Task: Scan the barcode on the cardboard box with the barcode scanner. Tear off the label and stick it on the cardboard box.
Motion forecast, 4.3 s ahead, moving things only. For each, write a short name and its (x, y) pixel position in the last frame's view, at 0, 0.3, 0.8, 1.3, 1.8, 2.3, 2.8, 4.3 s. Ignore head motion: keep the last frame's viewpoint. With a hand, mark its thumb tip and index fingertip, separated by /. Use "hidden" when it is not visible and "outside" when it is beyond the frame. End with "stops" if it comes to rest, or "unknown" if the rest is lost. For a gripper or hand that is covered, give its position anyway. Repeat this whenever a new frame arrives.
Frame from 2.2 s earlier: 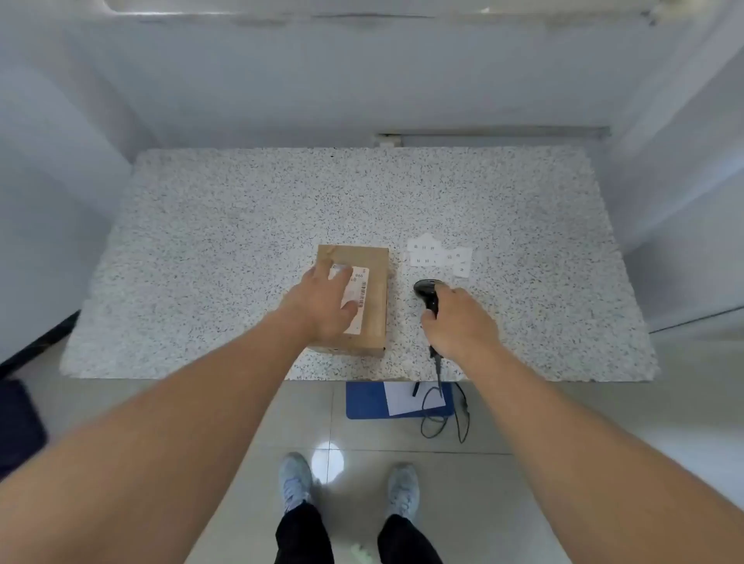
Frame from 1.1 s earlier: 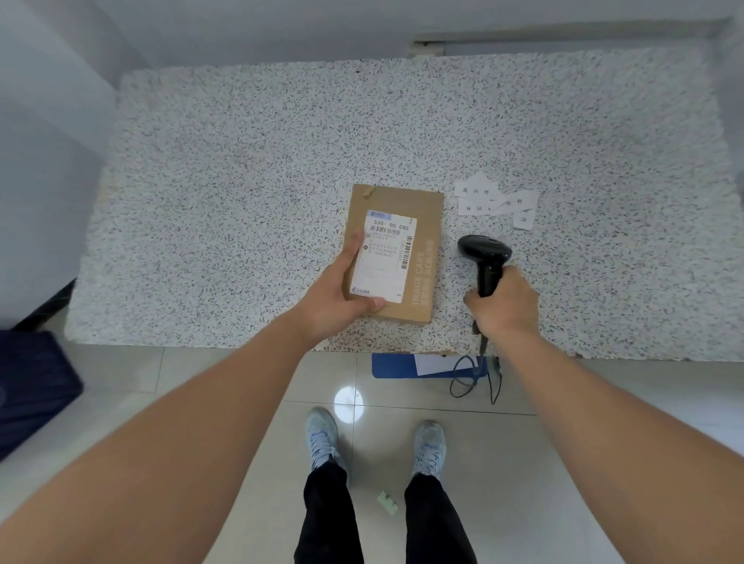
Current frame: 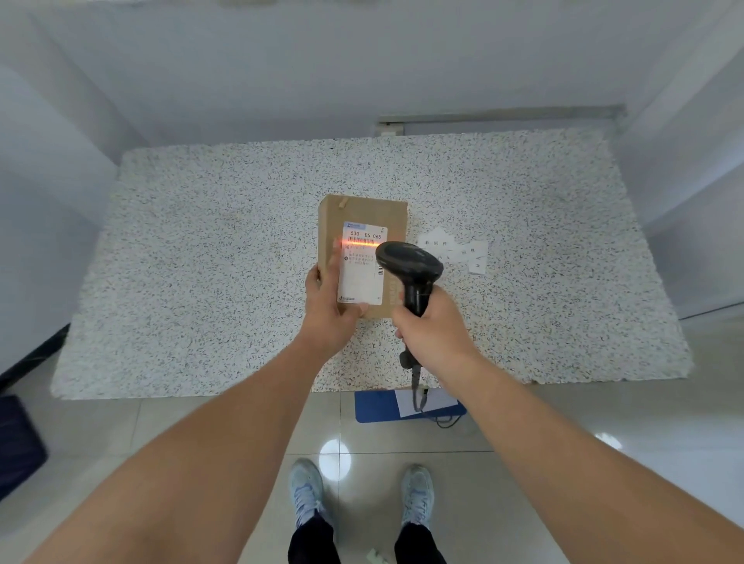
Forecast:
cardboard box: (363, 256) (363, 258) (371, 276) (368, 284) (366, 285) (365, 287) stops
black barcode scanner: (414, 283) (416, 278) (439, 279) (450, 297) (458, 298) (455, 304) stops
left hand: (356, 305)/(333, 238) (357, 307)/(334, 239) (369, 321)/(342, 252) (365, 328)/(335, 268) (362, 329)/(335, 270) (366, 327)/(332, 269) (396, 234)/(392, 210) (427, 202)/(426, 208)
right hand: (398, 309)/(401, 306) (397, 304)/(401, 300) (428, 307)/(442, 290) (437, 313)/(453, 311) (446, 312)/(464, 309) (454, 284)/(476, 294) (468, 248)/(466, 243) (452, 196)/(453, 196)

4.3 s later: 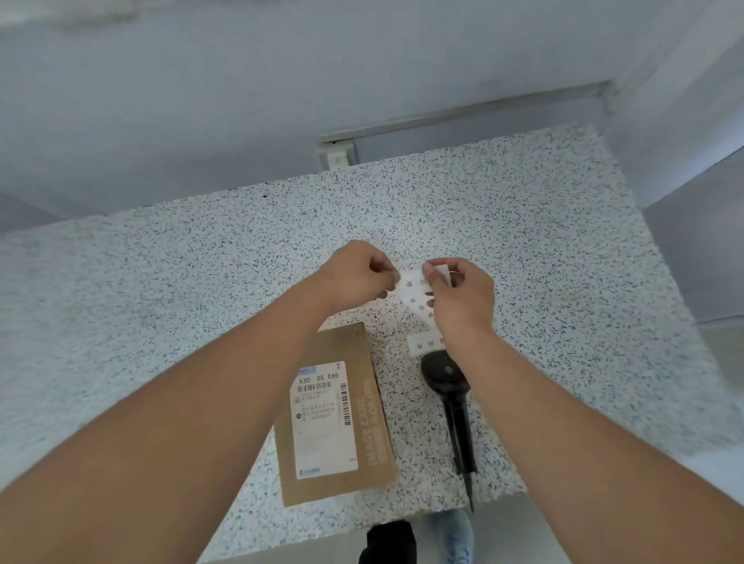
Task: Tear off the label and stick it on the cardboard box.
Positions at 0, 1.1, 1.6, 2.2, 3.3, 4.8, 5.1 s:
white sticker label with three characters: (421, 283) (510, 288) hidden hidden (587, 550) (352, 402) (331, 410)
left hand: (393, 276)/(394, 284) (504, 344)/(495, 319) unknown
right hand: (426, 264)/(427, 266) (549, 336)/(526, 295) unknown

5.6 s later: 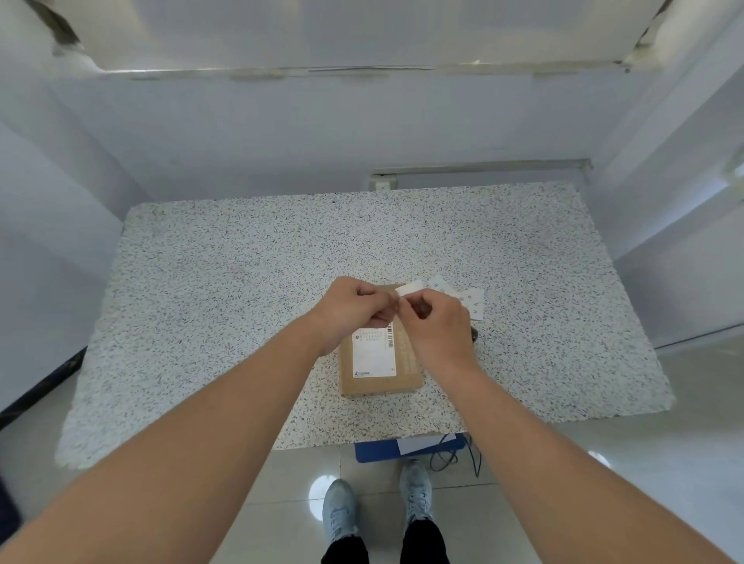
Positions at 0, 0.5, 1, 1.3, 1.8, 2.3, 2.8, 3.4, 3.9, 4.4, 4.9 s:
white sticker label with three characters: (410, 290) (407, 295) (393, 293) (388, 286) (379, 286) (377, 293) (380, 294) stops
left hand: (392, 301)/(396, 308) (386, 298)/(386, 301) (374, 291)/(375, 300) (371, 291)/(361, 290) (358, 283)/(357, 289) (358, 292)/(355, 295) (360, 293)/(357, 297) (361, 295)/(357, 301) (369, 287)/(335, 280) (359, 285)/(337, 283) (367, 302)/(330, 290)
right hand: (399, 297)/(397, 309) (427, 288)/(433, 283) (416, 291)/(416, 300) (411, 281)/(411, 289) (398, 284)/(400, 290) (394, 291)/(397, 293) (396, 292)/(400, 294) (399, 292)/(405, 289) (381, 287)/(402, 279) (399, 285)/(403, 286) (384, 300)/(407, 287)

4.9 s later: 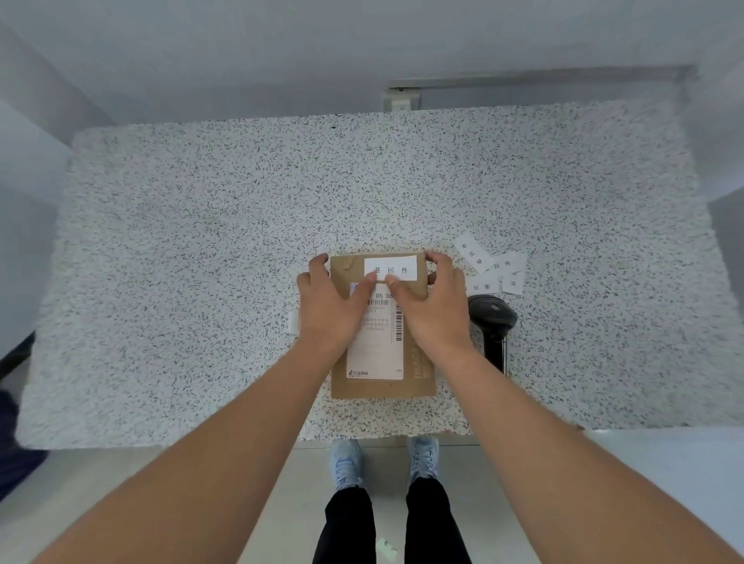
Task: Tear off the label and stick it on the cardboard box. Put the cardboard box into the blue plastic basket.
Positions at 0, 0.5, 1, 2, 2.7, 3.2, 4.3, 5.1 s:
cardboard box: (381, 324) (382, 324) (377, 326) (355, 269) hidden hidden hidden hidden
white sticker label with three characters: (391, 269) (389, 270) (389, 276) (370, 188) hidden hidden hidden hidden
left hand: (371, 273)/(323, 253) (353, 295)/(331, 256) (360, 357)/(351, 304) (336, 329)/(324, 258) unknown
right hand: (393, 273)/(426, 252) (419, 289)/(433, 260) (397, 357)/(407, 312) (359, 328)/(390, 264) unknown

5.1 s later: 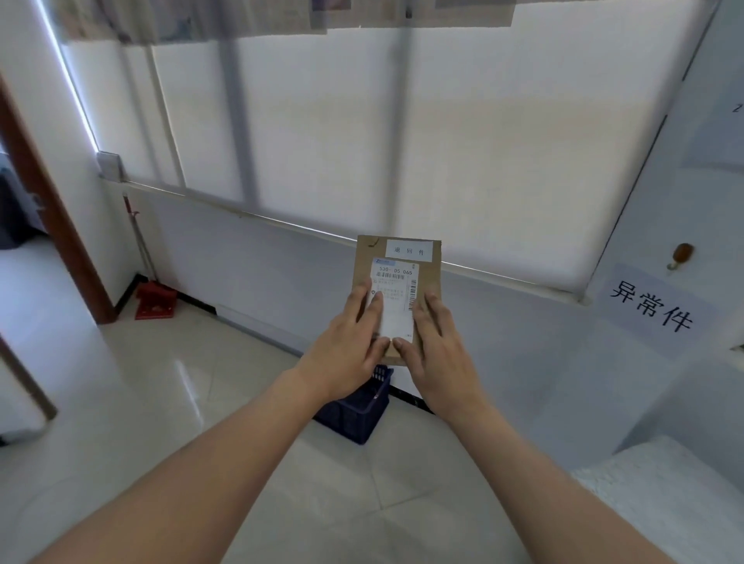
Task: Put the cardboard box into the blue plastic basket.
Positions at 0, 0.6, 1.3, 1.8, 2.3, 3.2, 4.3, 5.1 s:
cardboard box: (396, 299) (304, 256) (293, 251) (304, 253) (303, 264) (325, 321) (329, 373) (330, 379)
white sticker label with three characters: (409, 250) (315, 224) (302, 228) (314, 236) (314, 251) (336, 312) (338, 364) (338, 371)
left hand: (387, 337)/(377, 291) (294, 281)/(294, 250) (285, 264)/(285, 245) (294, 265)/(296, 251) (290, 273)/(298, 263) (311, 329)/(319, 322) (317, 381)/(326, 372) (318, 385)/(326, 377)
right hand: (401, 337)/(418, 302) (303, 281)/(321, 258) (292, 265)/(305, 251) (301, 266)/(314, 255) (296, 272)/(310, 267) (319, 330)/(329, 322) (323, 384)/(334, 374) (324, 393)/(333, 382)

